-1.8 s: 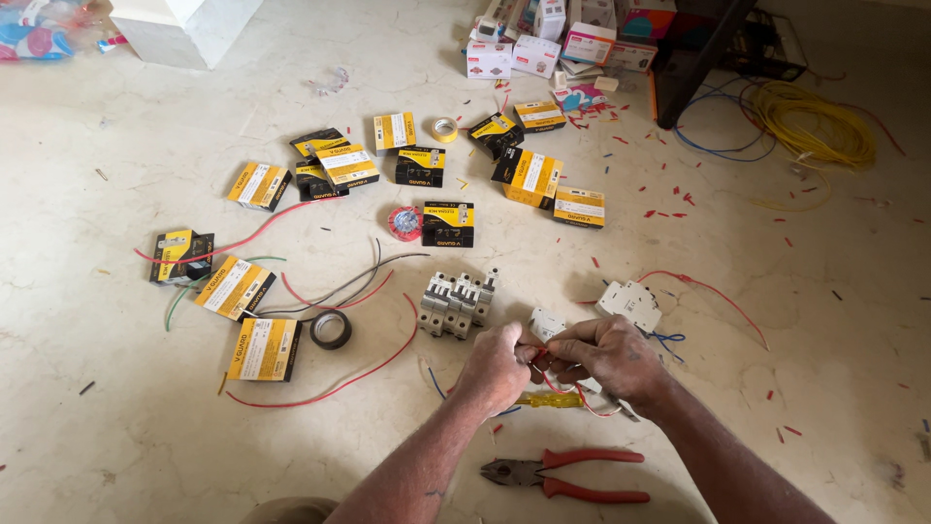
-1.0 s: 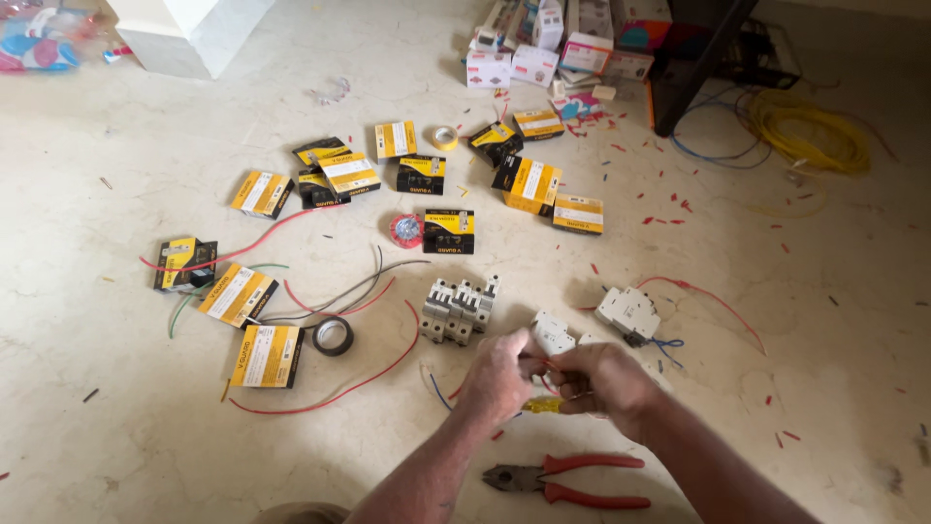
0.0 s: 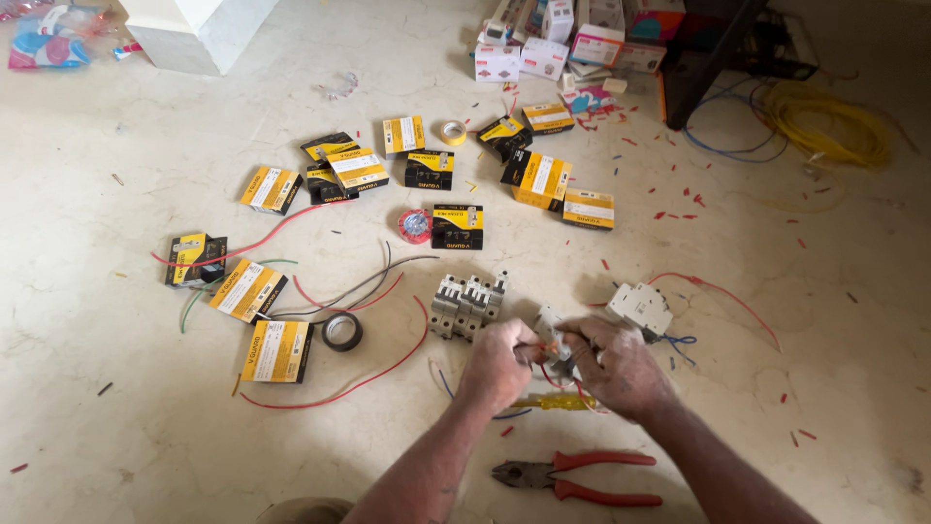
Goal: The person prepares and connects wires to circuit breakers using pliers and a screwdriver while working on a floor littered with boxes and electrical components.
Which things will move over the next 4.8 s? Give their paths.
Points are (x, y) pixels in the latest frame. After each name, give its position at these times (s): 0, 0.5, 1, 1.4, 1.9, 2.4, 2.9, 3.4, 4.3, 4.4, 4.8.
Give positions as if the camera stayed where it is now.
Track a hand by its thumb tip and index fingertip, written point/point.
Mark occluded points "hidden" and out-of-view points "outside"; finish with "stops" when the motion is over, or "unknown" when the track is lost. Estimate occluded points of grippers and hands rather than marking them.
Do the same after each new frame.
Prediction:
right hand: (568, 341)/(563, 336) (557, 358)/(557, 366) (556, 369)/(554, 340) (556, 348)/(557, 362) (558, 351)/(557, 329) (549, 351)/(544, 362) (560, 360)/(550, 341) (551, 360)/(553, 369) (551, 357)/(549, 359) (546, 360)/(547, 372) (553, 349)/(546, 341)

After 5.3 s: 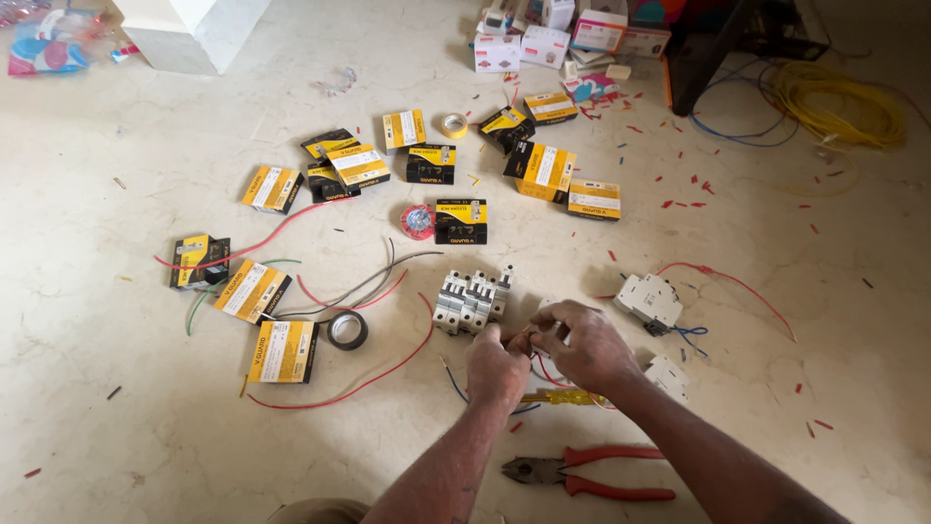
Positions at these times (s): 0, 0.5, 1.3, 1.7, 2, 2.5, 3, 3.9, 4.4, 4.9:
yellow screwdriver: (554, 396) (554, 396) (554, 396) (563, 439) (593, 375) (628, 349) (610, 350) (602, 347) (600, 374) (598, 370)
white single-pole circuit breaker: (502, 293) (514, 294) (524, 338) (528, 341) (529, 335) (526, 332) (527, 333) (522, 330) (536, 337) (532, 341)
red and white wires twisted together: (535, 360) (538, 362) (506, 390) (513, 389) (509, 390) (509, 386) stops
left hand: (524, 338)/(513, 342) (516, 327)/(517, 344) (501, 321)/(511, 342) (505, 325)/(518, 343) (507, 321)/(523, 337) (503, 318)/(520, 336) (503, 313)/(519, 335) (501, 317)/(517, 336) (525, 316)/(516, 338) (521, 321)/(509, 343)
right hand: (534, 335)/(539, 319) (504, 310)/(515, 271) (571, 410)/(568, 384) (567, 445)/(566, 424) (619, 403)/(618, 399) (629, 346)/(630, 340) (623, 340)/(626, 336) (612, 342)/(612, 339) (604, 365)/(602, 396) (596, 378)/(593, 373)

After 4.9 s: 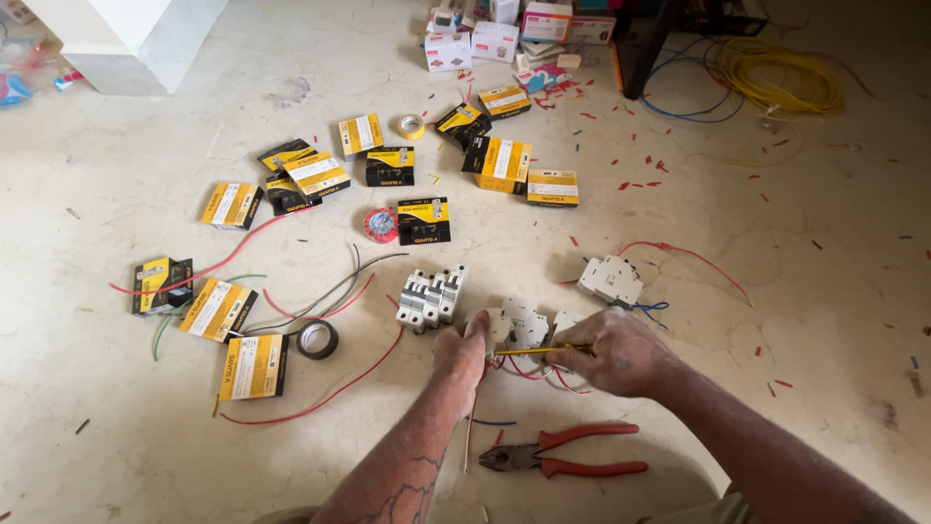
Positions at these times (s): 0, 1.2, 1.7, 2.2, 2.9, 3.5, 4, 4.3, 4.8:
yellow screwdriver: (554, 349) (554, 347) (571, 333) stops
white single-pole circuit breaker: (496, 329) (485, 325) (494, 314) stops
left hand: (484, 310)/(477, 333) (475, 299)/(484, 318) (480, 308)/(493, 316) stops
right hand: (553, 357)/(552, 354) (556, 342)/(556, 353) (578, 324)/(577, 336) stops

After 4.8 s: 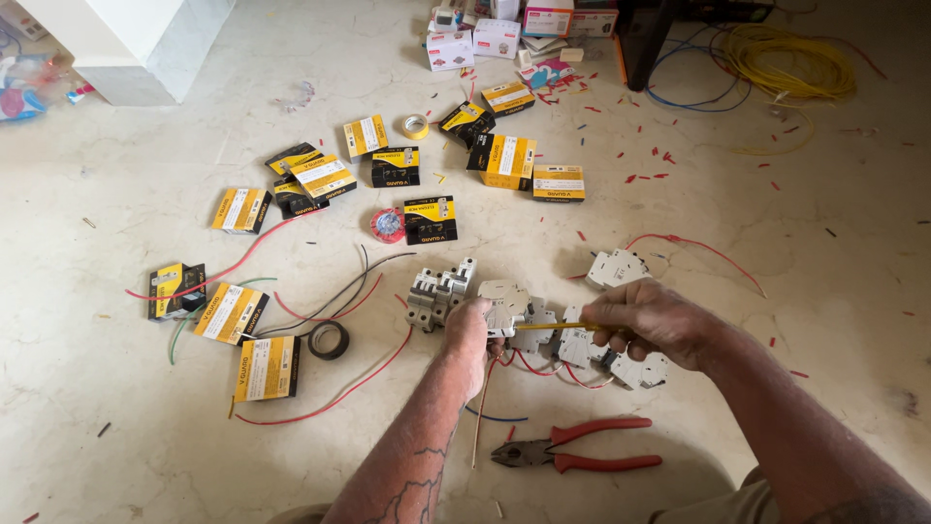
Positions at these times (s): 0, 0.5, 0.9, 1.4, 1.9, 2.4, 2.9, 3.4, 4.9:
yellow screwdriver: (580, 325) (579, 333) (614, 294) (616, 295) (622, 293) (623, 295) (619, 296) (607, 295) (561, 311)
white single-pole circuit breaker: (502, 307) (503, 306) (526, 288) (556, 292) (563, 285) (567, 286) (564, 294) (553, 294) (512, 313)
red and white wires twisted together: (492, 364) (491, 363) (493, 364) (495, 362) (508, 362) (518, 361) (513, 365) (505, 367) (499, 366)
left hand: (484, 300)/(497, 307) (486, 298)/(499, 306) (502, 285)/(516, 286) (487, 341)/(492, 331) (527, 346)/(535, 339) (537, 325)/(532, 320) (536, 326)/(533, 322) (530, 331)/(516, 308) (487, 287)/(508, 292)
right hand: (587, 315)/(584, 325) (588, 333)/(585, 339) (569, 290)/(571, 306) (578, 292)/(582, 317) (585, 288)/(588, 310) (590, 287)/(590, 307) (589, 292)/(589, 308) (574, 302)/(574, 305) (528, 328)/(544, 331)

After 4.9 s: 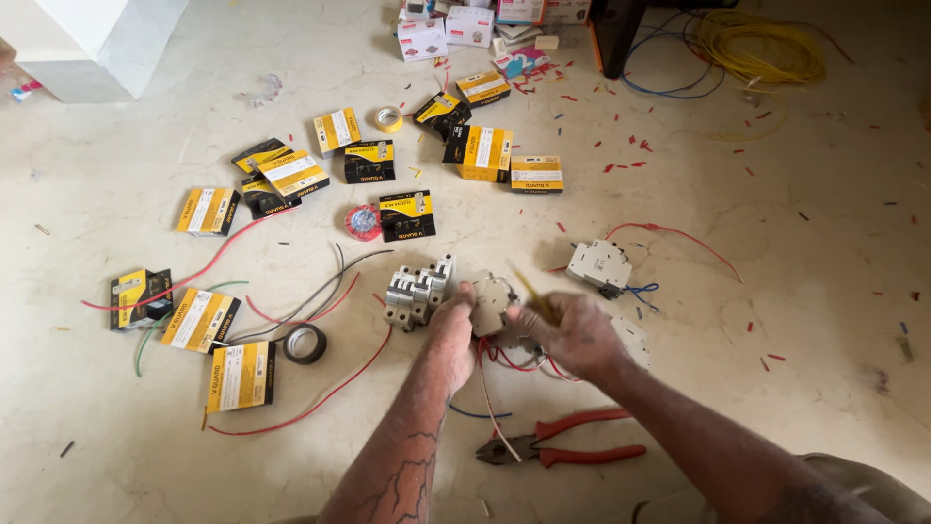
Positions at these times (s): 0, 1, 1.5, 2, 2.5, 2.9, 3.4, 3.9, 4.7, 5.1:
yellow screwdriver: (540, 301) (516, 321) (518, 320) (517, 325) (519, 321) (527, 315) (577, 317) (571, 325) (560, 335) (567, 334)
left hand: (466, 280)/(488, 284) (448, 292)/(476, 286) (447, 294)/(482, 291) (455, 293)/(488, 289) (462, 294)/(486, 291) (463, 292)/(496, 289) (467, 293)/(499, 291) (478, 295)/(507, 290) stops
right hand: (507, 320)/(524, 322) (495, 332)/(507, 339) (492, 341)/(497, 348) (498, 345)/(506, 349) (500, 344)/(508, 341) (507, 346)/(513, 340) (580, 327)/(578, 305) (559, 333)/(561, 319) (545, 341)/(577, 333) (550, 342)/(569, 315)

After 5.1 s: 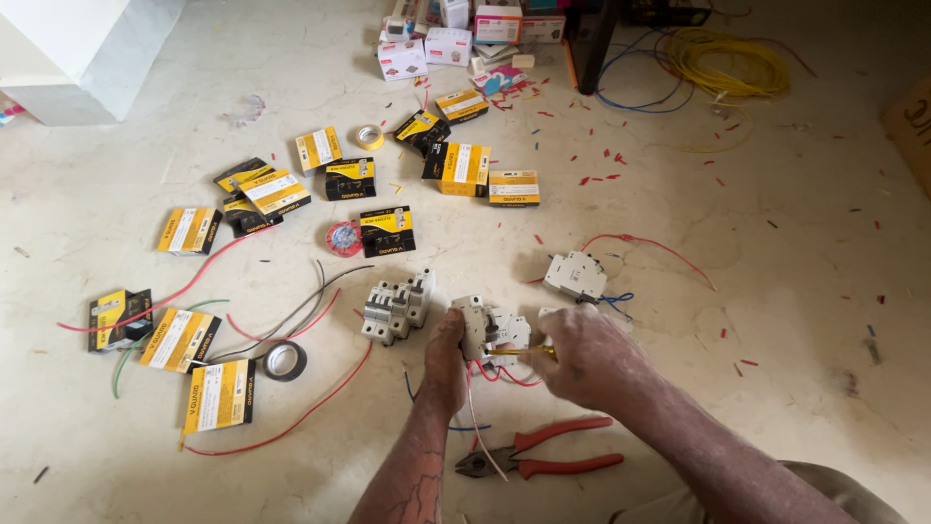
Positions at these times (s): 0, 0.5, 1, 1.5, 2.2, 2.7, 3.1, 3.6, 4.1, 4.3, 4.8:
yellow screwdriver: (534, 351) (534, 354) (529, 359) (536, 367) (538, 372) (538, 386) (525, 375) (524, 368) (534, 378) (529, 371) (529, 380)
right hand: (517, 358)/(536, 331) (525, 368)/(544, 344) (536, 373)/(553, 358) (537, 371)/(561, 372) (540, 378)/(557, 378) (540, 376)/(551, 399) (538, 393)/(547, 379) (539, 385)/(537, 360) (533, 374)/(545, 401) (537, 387)/(541, 367) (530, 370)/(543, 400)

